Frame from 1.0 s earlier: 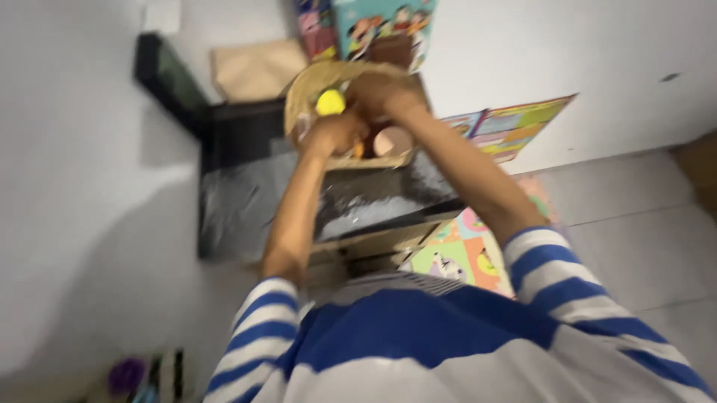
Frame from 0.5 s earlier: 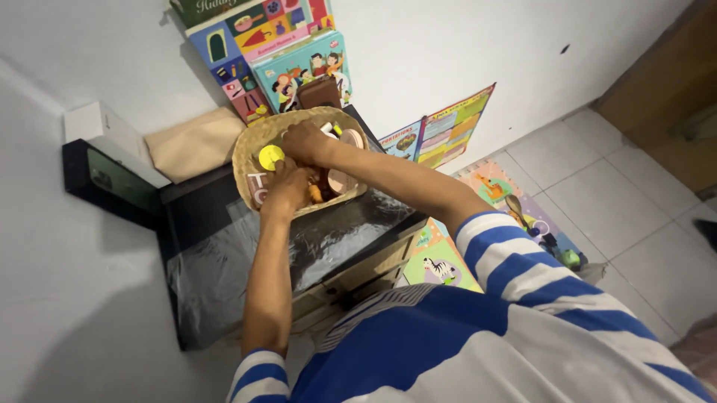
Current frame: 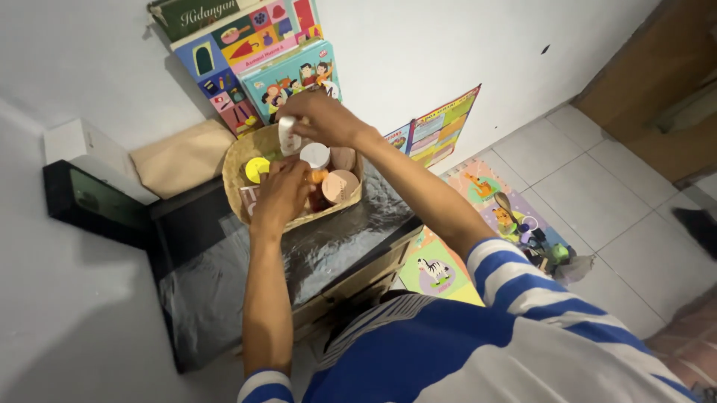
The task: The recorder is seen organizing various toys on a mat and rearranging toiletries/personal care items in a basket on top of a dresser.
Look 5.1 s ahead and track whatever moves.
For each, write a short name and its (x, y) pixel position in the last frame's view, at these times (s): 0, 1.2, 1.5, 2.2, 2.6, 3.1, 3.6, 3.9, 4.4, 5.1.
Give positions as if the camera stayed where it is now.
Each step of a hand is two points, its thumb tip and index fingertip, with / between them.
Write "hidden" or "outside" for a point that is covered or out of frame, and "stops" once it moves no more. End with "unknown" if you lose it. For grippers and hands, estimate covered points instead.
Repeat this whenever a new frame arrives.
small bottle with orange cap: (315, 179) (675, 253) outside outside outside outside (703, 168) (659, 210) (586, 258) (527, 198)
flat white lotion bottle: (289, 135) outside outside outside outside outside outside (688, 227) (590, 245) (540, 197)
left hand: (310, 189)/(308, 171) (670, 258)/(665, 245) outside outside outside outside (703, 181)/(695, 166) (659, 216)/(651, 207) (588, 255)/(584, 259) (526, 199)/(522, 194)
right hand: (292, 130)/(279, 119) outside outside outside outside outside outside (683, 230)/(682, 223) (591, 247)/(590, 242) (545, 199)/(540, 194)

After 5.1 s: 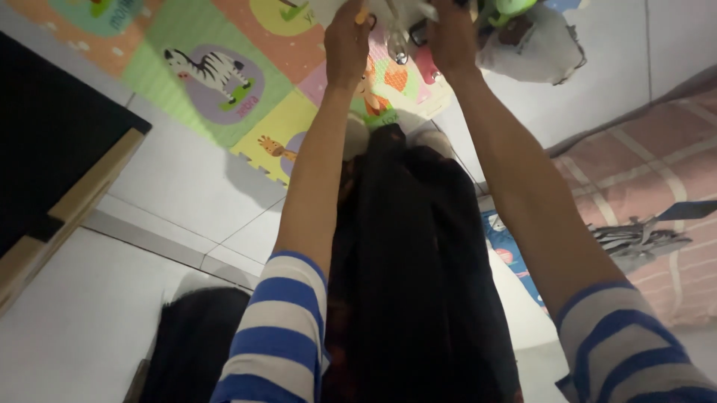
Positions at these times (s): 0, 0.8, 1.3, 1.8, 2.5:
left hand: (367, 17)/outside (322, 155)/(309, 159) outside outside outside
right hand: (435, 23)/outside (413, 98)/(431, 76) outside outside outside

